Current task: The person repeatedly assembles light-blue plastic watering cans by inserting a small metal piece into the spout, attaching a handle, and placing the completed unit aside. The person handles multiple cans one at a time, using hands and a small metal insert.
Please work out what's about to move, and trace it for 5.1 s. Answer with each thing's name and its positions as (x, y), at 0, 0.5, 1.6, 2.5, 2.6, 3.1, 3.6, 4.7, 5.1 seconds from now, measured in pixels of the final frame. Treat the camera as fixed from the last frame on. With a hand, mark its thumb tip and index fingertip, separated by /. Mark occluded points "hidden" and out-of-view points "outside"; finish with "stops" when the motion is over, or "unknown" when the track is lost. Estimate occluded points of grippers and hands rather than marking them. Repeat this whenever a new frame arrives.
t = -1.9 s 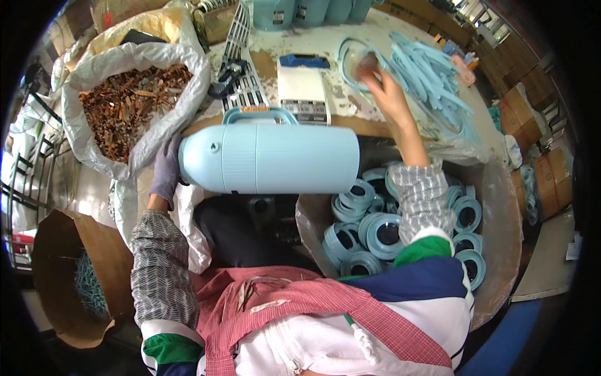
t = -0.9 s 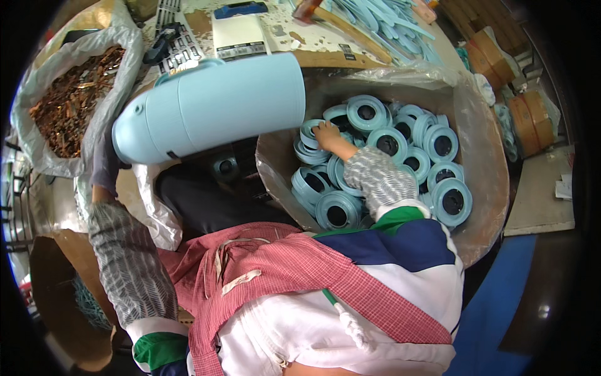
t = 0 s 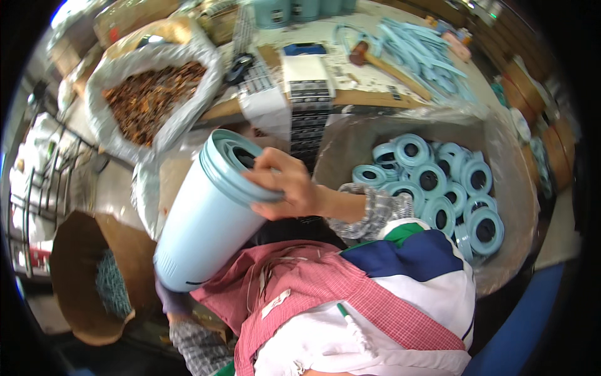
light-blue plastic jug body: (207, 221) (208, 258) (249, 265) (244, 271) (244, 271) (239, 288) (235, 297) (257, 16) (307, 8)
light-blue round base cap: (240, 167) (284, 246) hidden hidden hidden hidden hidden hidden hidden
light-blue U-shaped handle: hidden hidden (386, 32) (179, 73) (176, 126) (144, 231) (168, 230) (232, 15) hidden
left hand: (151, 266)/(162, 254) (126, 253)/(119, 234) (254, 351)/(243, 327) (164, 141)/(162, 122) (165, 193)/(166, 179) (178, 290)/(179, 285) (202, 282)/(204, 275) (158, 246)/(149, 227) (180, 243)/(177, 231)
right hand: (251, 198)/(242, 171) (233, 164)/(236, 165) (396, 32)/(391, 24) (283, 134)/(259, 105) (246, 190)/(224, 163) (196, 246)/(190, 246) (233, 238)/(225, 237) outside outside

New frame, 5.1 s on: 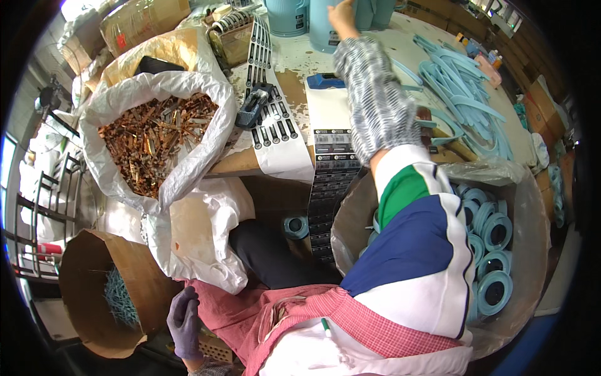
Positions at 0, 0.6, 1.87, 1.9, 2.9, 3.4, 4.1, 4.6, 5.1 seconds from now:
light-blue plastic jug body: (325, 26) (320, 54) stops
light-blue plastic jug body: hidden hidden outside outside (234, 302) (234, 297) (210, 329) (223, 348) (120, 362)
black rectangular label: hidden hidden (224, 252) (223, 257) (272, 308) (275, 312) (286, 333) (268, 321) hidden
left hand: (195, 302)/(191, 290) (204, 354)/(202, 350) outside outside (222, 288)/(195, 276) (231, 281)/(211, 270) (133, 319)/(136, 305) (178, 375)/(173, 368) unknown
right hand: (328, 8)/(344, 2) (342, 113)/(345, 104) (233, 248)/(232, 244) (228, 257)/(227, 252) (267, 304)/(252, 288) (273, 308)/(263, 294) (245, 336)/(227, 324) (200, 225)/(198, 222) (196, 232)/(199, 229)

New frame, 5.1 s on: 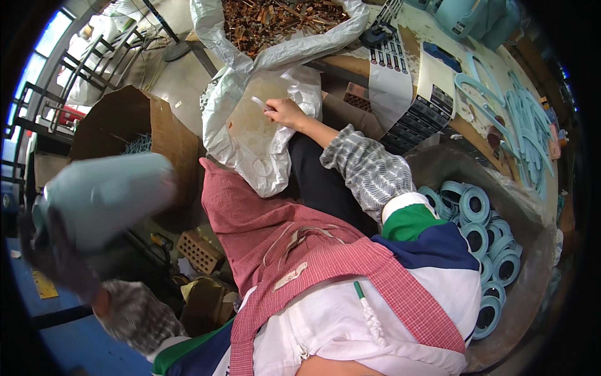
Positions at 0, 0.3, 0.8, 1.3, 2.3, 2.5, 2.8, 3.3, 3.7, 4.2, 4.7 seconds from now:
light-blue plastic jug body: (108, 197) (126, 158) (271, 148) (280, 147) (245, 132) (239, 149) (246, 187) (259, 188) (258, 189) (258, 191) (252, 202)
translucent sealing ring: (260, 103) (300, 100) (309, 129) hidden hidden hidden hidden hidden hidden hidden hidden
narrow black sticker: hidden hidden hidden hidden hidden hidden hidden (383, 71) (241, 183) (239, 176) (214, 197)
left hand: (64, 208)/(45, 201) (105, 173)/(75, 162) (300, 148)/(259, 92) (306, 156)/(277, 89) (188, 117)/(179, 111) (138, 98)/(143, 93) (185, 112)/(181, 123) (198, 145)/(191, 125) (221, 163)/(209, 138) (231, 173)/(217, 142) (209, 151)/(202, 139)
right hand: (265, 115)/(267, 115) (302, 112)/(301, 106) (309, 149)/(311, 142) (302, 138)/(288, 132) (376, 55)/(371, 51) (366, 46)/(367, 36) (367, 60)/(368, 52) (379, 67)/(381, 63) (248, 174)/(251, 173) (246, 168)/(252, 167) (240, 181)/(237, 166)

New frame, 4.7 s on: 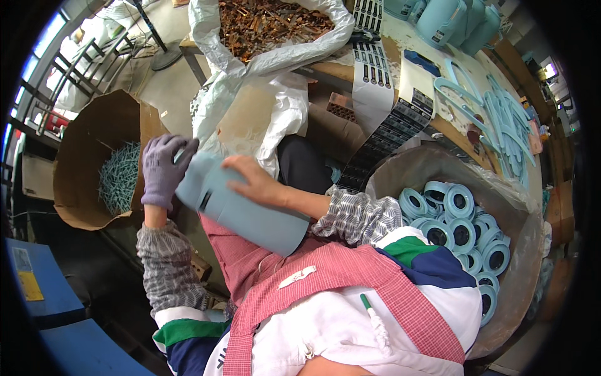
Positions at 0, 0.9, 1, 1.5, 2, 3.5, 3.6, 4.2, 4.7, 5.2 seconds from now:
light-blue plastic jug body: (242, 205) (281, 223) (288, 223) (283, 231) (284, 235) (273, 228) (273, 230) (280, 217) (369, 190) (363, 123)
black rectangular label: hidden hidden hidden hidden hidden (340, 225) (340, 225) (390, 199) (420, 182) (409, 109)
small copper-colored metal insert: hidden hidden hidden (246, 194) (244, 199) (249, 236) (255, 236) (325, 182) (374, 143) (355, 76)
left hand: (200, 153)/(193, 142) (243, 204)/(240, 194) (251, 199)/(248, 190) (247, 206)/(247, 195) (244, 204)/(247, 201) (264, 259)/(253, 241) (266, 261)/(246, 243) (259, 258)/(255, 236) (276, 146)/(281, 133) (282, 73)/(285, 74)
right hand: (230, 184)/(227, 169) (293, 21)/(294, 20) (292, 24)/(292, 24) (257, 190)/(258, 183) (254, 200)/(256, 193) (264, 234)/(255, 226) (268, 240)/(265, 231) (284, 253)/(277, 235) (391, 139)/(379, 141) (476, 134)/(484, 127)

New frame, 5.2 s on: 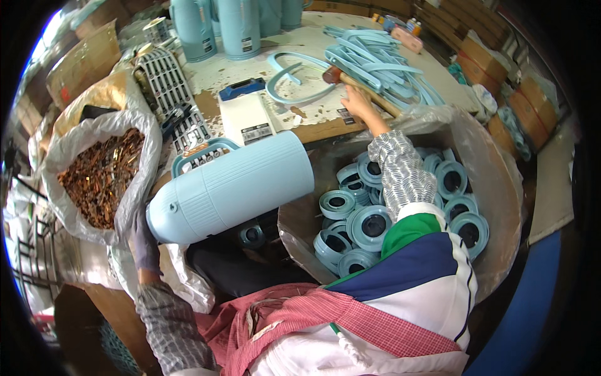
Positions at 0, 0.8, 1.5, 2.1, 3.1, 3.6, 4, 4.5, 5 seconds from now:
wooden-handled mallet: (361, 90) (210, 132) (328, 81) stops
light-blue plastic jug body: (232, 188) (244, 186) (213, 264) (222, 286) (152, 320) (186, 327) (181, 328) (214, 345) (228, 361)
small copper-colored metal insert: (195, 156) hidden hidden (171, 272) (92, 313) (116, 321) (139, 327) (173, 331) (176, 338)
light-blue round base cap: hidden hidden hidden (268, 209) (174, 242) hidden hidden hidden hidden
light-blue U-shaped handle: hidden hidden hidden hidden hidden hidden (355, 103) (118, 224) (130, 309)
left hand: (140, 210)/(146, 204) (171, 229)/(155, 193) (122, 252)/(123, 242) (162, 323)/(162, 309) (132, 363)/(124, 346) (130, 332)/(113, 306) (127, 341)/(122, 339) (239, 363)/outside outside/(172, 359)
right hand: (343, 96)/(346, 83) (218, 127)/(225, 112) (316, 181)/(316, 175) (271, 223)/(266, 200) (179, 244)/(169, 238) (311, 130)/(314, 119) (364, 85)/(368, 92) (182, 249)/(167, 246) (191, 317)/(175, 310)

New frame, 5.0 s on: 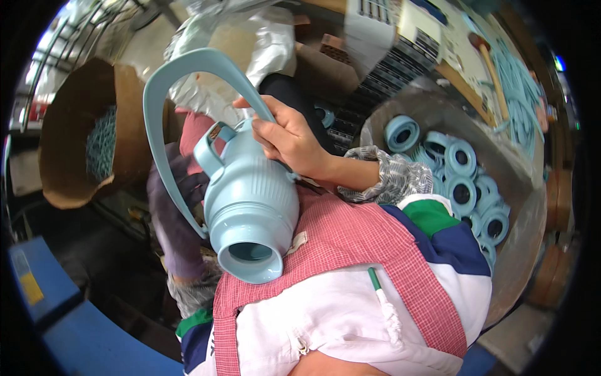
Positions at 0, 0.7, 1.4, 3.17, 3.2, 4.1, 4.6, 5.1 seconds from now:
light-blue plastic jug body: (249, 202) (271, 192) outside outside stops
light-blue U-shaped handle: (193, 61) (186, 91) outside hidden hidden hidden hidden hidden
light-blue plastic jug body: hidden (178, 289) hidden (221, 271) (220, 268) (186, 258) (243, 123) (244, 117)
black rectangular label: hidden hidden hidden hidden hidden (294, 92) (276, 162) (275, 164)
left hand: (164, 186)/(180, 158) (204, 188)/(210, 172) (174, 113)/(186, 93) (213, 282)/(210, 288) (214, 284)/(211, 290) (174, 264)/(173, 267) (226, 108)/(229, 122) (258, 96)/(250, 115)
right hand: (259, 121)/(241, 103) (263, 129)/(246, 122) outside (429, 40)/(431, 37) (427, 43)/(429, 40) (296, 91)/(295, 83) (276, 152)/(266, 126) (273, 159)/(271, 134)

